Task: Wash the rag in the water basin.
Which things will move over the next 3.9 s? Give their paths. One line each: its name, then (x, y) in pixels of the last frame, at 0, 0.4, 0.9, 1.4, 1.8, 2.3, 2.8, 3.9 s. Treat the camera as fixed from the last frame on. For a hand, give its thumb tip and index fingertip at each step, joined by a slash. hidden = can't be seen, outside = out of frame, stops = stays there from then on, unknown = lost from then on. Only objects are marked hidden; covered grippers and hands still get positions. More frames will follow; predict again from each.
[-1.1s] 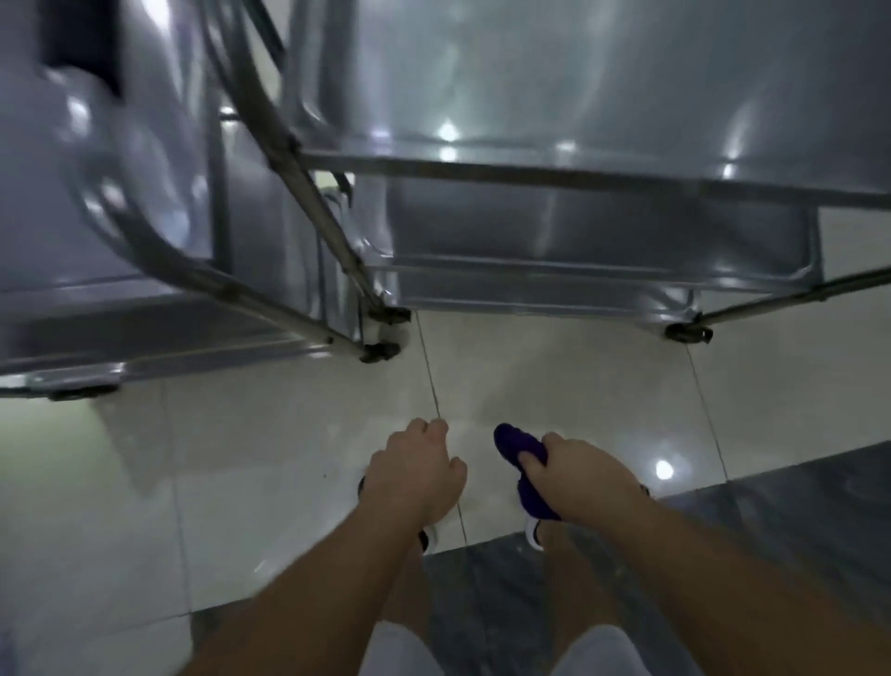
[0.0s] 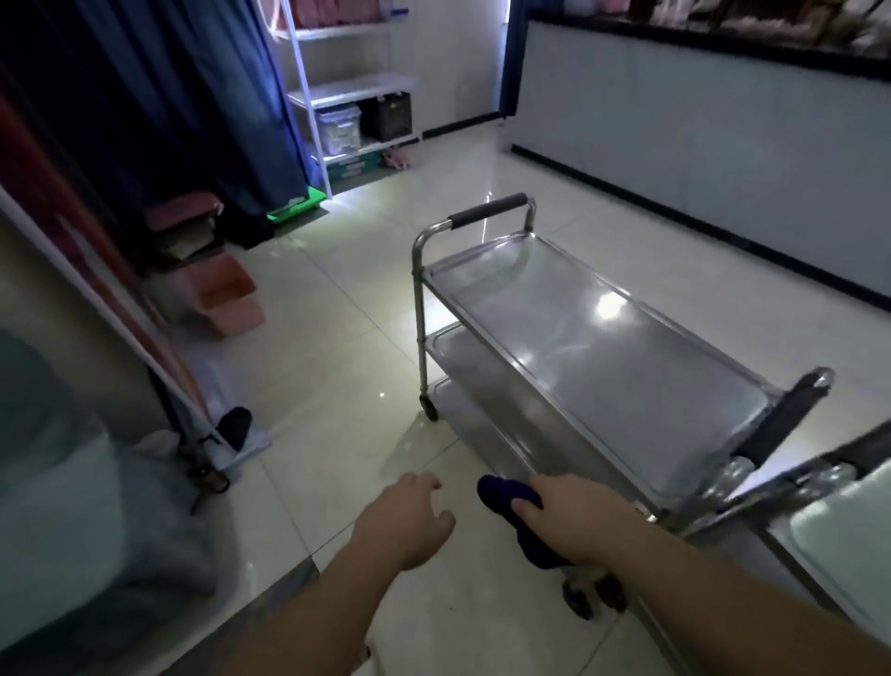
purple rag: (521, 513) (358, 416) (320, 282) (267, 207) (229, 185) (215, 164) (190, 166) (212, 265)
left hand: (453, 507)/(439, 476) (267, 409)/(266, 396) (255, 286)/(248, 286) (227, 219)/(219, 222) (191, 189)/(188, 192) (185, 167)/(184, 171) (177, 165)/(180, 169) (201, 264)/(203, 269)
right hand: (513, 499)/(530, 511) (349, 402)/(369, 418) (307, 267)/(325, 280) (254, 196)/(267, 208) (219, 176)/(233, 186) (206, 157)/(221, 166) (181, 160)/(193, 171) (239, 257)/(246, 264)

